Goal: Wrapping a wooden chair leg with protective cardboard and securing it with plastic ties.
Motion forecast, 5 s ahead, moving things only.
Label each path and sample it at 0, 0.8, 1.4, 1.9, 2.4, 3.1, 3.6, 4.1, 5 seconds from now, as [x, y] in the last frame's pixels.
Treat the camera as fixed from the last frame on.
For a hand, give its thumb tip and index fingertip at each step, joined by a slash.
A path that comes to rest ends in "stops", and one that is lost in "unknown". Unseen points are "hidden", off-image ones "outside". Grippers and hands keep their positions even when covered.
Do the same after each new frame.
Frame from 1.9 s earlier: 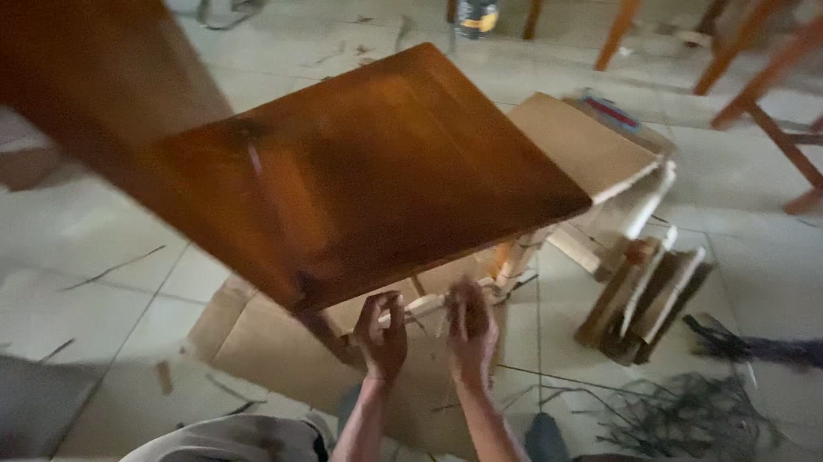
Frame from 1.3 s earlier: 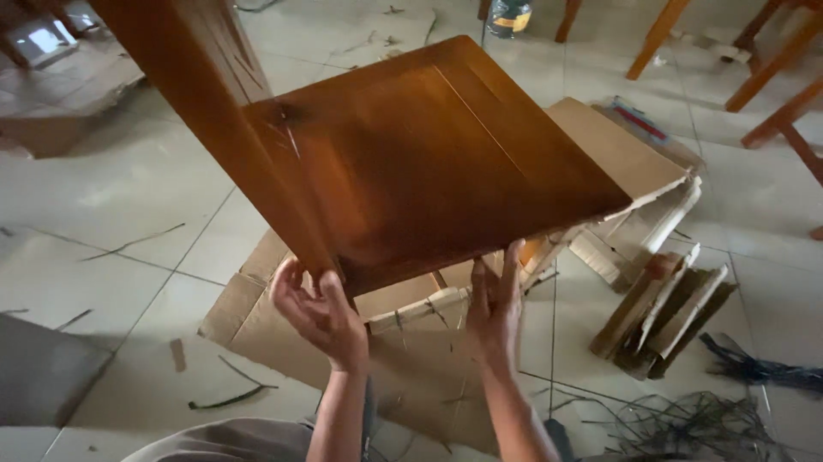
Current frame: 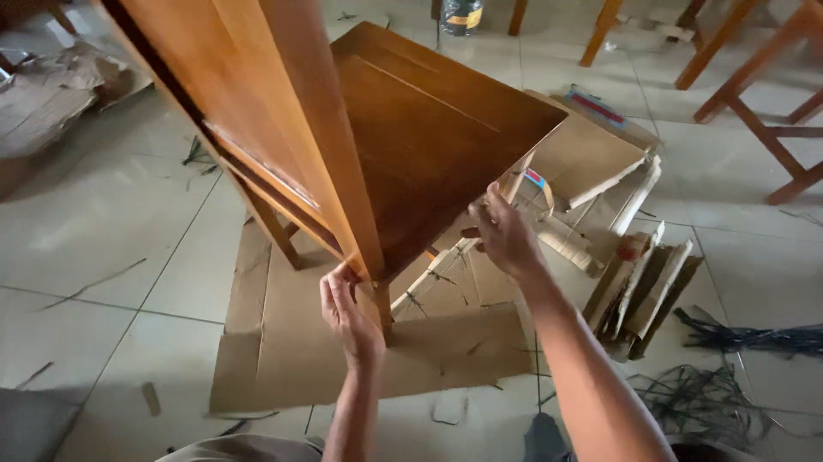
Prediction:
wooden chair: [354, 148] [361, 166] stops
folded cardboard strip: [610, 282] [610, 282] [610, 282] [610, 282] [610, 282] [572, 306] [560, 304] stops
folded cardboard piece with printed patch: [625, 282] [625, 282] [625, 282] [625, 282] [625, 282] [625, 282] [625, 282] [621, 276] [516, 306]
left hand: [334, 275]/[357, 264] [418, 355]/[423, 365] [503, 390]/[500, 395] [521, 433]/[500, 409] [513, 438]/[502, 415] [485, 431]/[477, 418] [504, 438]/[490, 413] [521, 436]/[496, 409] [514, 353]/[532, 320]
right hand: [474, 208]/[487, 192] [540, 352]/[544, 362] [552, 417]/[550, 419] [577, 393]/[585, 381] [581, 355]/[590, 346] [547, 358]/[545, 348] [617, 350]/[628, 336] [602, 333]/[608, 323] [516, 387]/[506, 386]

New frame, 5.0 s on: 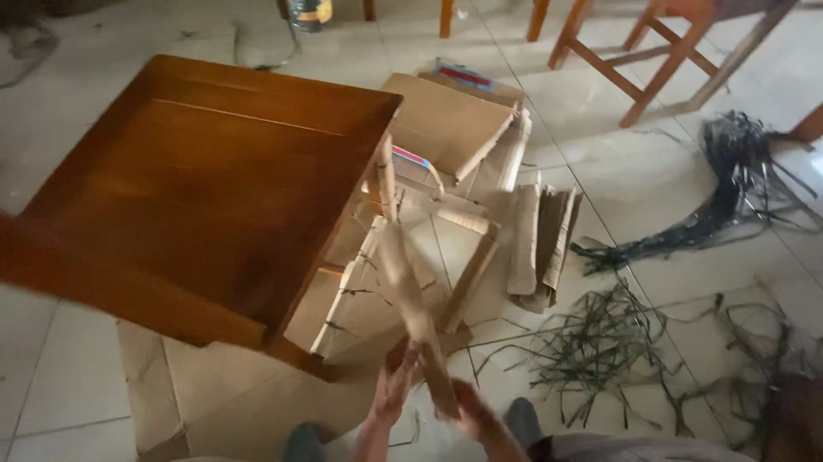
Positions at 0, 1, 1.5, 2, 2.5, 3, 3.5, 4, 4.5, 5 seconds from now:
folded cardboard piece with printed patch: [414, 314] [315, 396] [283, 383] [274, 387] [278, 379] [280, 381] [293, 384] [298, 394] [294, 380] [308, 376]
left hand: [403, 382]/[422, 332] [330, 397]/[295, 387] [302, 389]/[265, 371] [299, 381]/[251, 367] [294, 380]/[258, 359] [295, 386]/[258, 369] [323, 396]/[271, 394] [324, 399]/[268, 403] [319, 399]/[275, 389] [334, 413]/[306, 424]
right hand: [444, 385]/[435, 388] [338, 373]/[330, 366] [303, 384]/[301, 361] [272, 394]/[282, 357] [275, 395]/[292, 353] [280, 400]/[295, 362] [305, 403]/[317, 362] [344, 400]/[360, 408] [305, 405]/[312, 368] [367, 378]/[370, 370]

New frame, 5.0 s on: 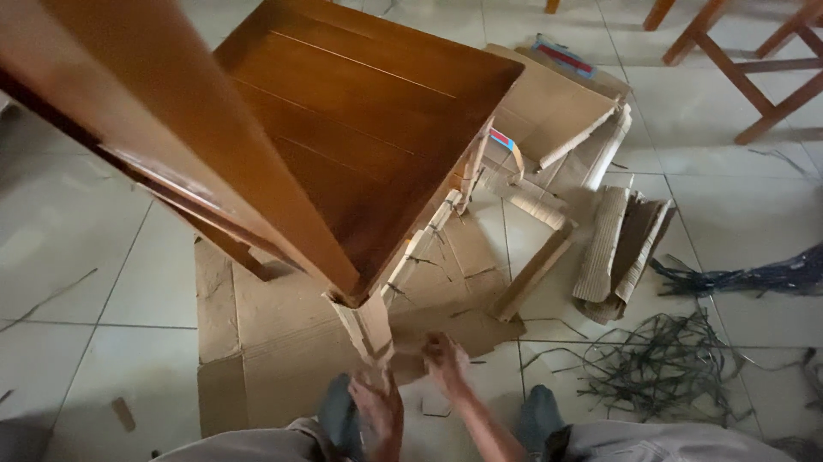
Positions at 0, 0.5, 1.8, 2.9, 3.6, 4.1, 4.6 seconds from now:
folded cardboard piece with printed patch: [368, 326] [368, 326] [368, 326] [367, 319] [364, 307] stops
black plastic tie: hidden [490, 356] [443, 348] [398, 297] [395, 290] [394, 295] [380, 309]
left hand: [387, 368]/[358, 371] [457, 384]/[455, 375] [432, 347]/[438, 344] [385, 322]/[341, 303] [402, 295]/[361, 275] [397, 299]/[369, 281] [383, 309]/[366, 277]
right hand: [422, 343]/[425, 336] [492, 344]/[488, 332] [447, 348]/[444, 353] [398, 317]/[395, 310] [406, 284]/[400, 293] [392, 288]/[389, 292] [350, 318]/[365, 296]

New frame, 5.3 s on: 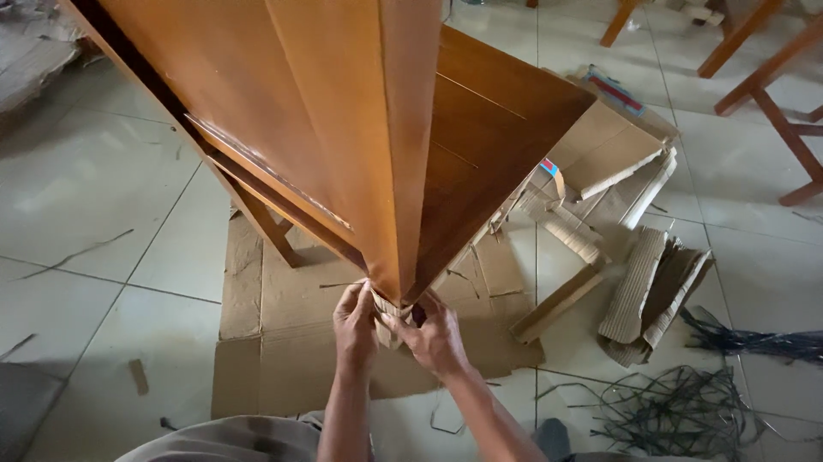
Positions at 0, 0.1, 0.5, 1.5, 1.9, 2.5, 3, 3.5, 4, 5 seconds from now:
black plastic tie: [375, 298] [377, 299] [386, 313] [395, 326] [394, 326] [395, 320] [399, 328] [402, 328] [398, 325] [394, 318]
left hand: [367, 288]/[374, 283] [373, 289]/[374, 284] [371, 315]/[375, 316] [391, 330]/[390, 328] [391, 332]/[393, 334] [398, 341]/[397, 337] [396, 330]/[397, 330] [391, 328]/[399, 332] [391, 329]/[395, 327] [384, 326]/[390, 319]
right hand: [385, 319]/[395, 296] [382, 316]/[392, 296] [389, 315]/[404, 307] [392, 355]/[399, 366] [401, 355]/[400, 375] [396, 322]/[393, 319] [404, 335]/[406, 345] [415, 346]/[416, 349] [405, 344]/[405, 323] [400, 328]/[400, 322]

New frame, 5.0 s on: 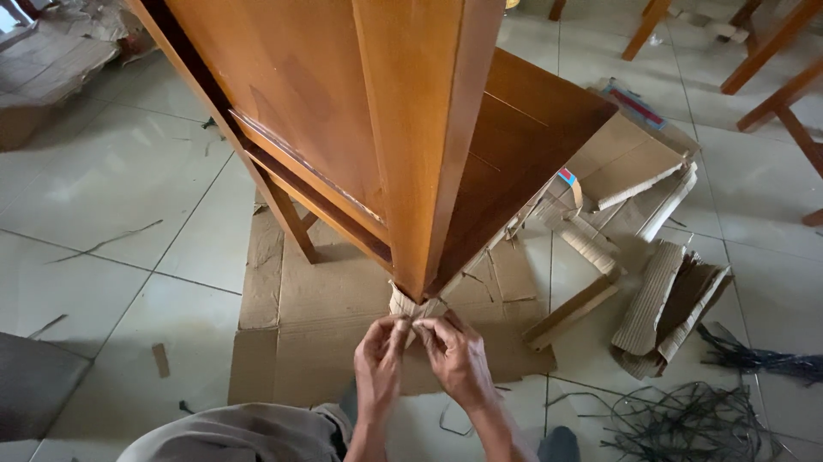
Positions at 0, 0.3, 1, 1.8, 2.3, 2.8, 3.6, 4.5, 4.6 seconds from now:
black plastic tie: [413, 321] [411, 320] [412, 321] [425, 314] [433, 301] [423, 313] [410, 311] [415, 317] [422, 317]
left hand: [404, 328]/[409, 322] [390, 321]/[408, 319] [395, 317]/[394, 306] [390, 286]/[396, 280] [387, 293]/[393, 280] [385, 300]/[389, 297] [390, 300]/[392, 289] [413, 326]/[418, 324] [413, 324]/[419, 326]
right hand: [419, 330]/[420, 325] [419, 329]/[419, 325] [420, 336]/[419, 326] [413, 296]/[411, 282] [432, 289]/[434, 299] [436, 327]/[432, 307] [411, 318]/[424, 291] [426, 320]/[427, 316] [435, 326]/[435, 323]

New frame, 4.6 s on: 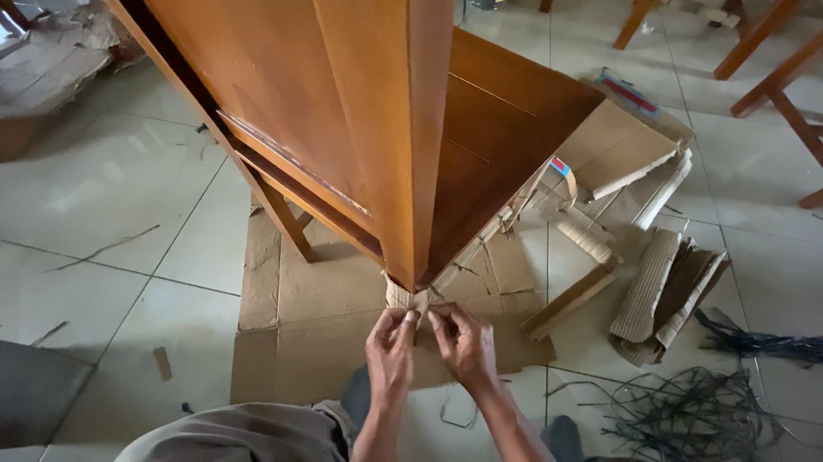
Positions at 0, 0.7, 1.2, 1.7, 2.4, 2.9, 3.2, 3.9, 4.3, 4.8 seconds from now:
left hand: [410, 316]/[416, 319] [417, 329]/[420, 324] [419, 333]/[418, 319] [421, 328]/[413, 318] [410, 325]/[415, 325] [412, 321]/[414, 324] [414, 321]/[416, 324] [411, 317]/[412, 324] [402, 312]/[411, 312] [411, 314]/[412, 316]
right hand: [433, 317]/[432, 315] [429, 328]/[428, 330] [414, 316]/[415, 315] [424, 333]/[427, 334] [436, 345]/[439, 342] [433, 331]/[434, 304] [430, 325]/[432, 313] [427, 322]/[419, 312] [424, 321]/[421, 313] [426, 317]/[427, 314]

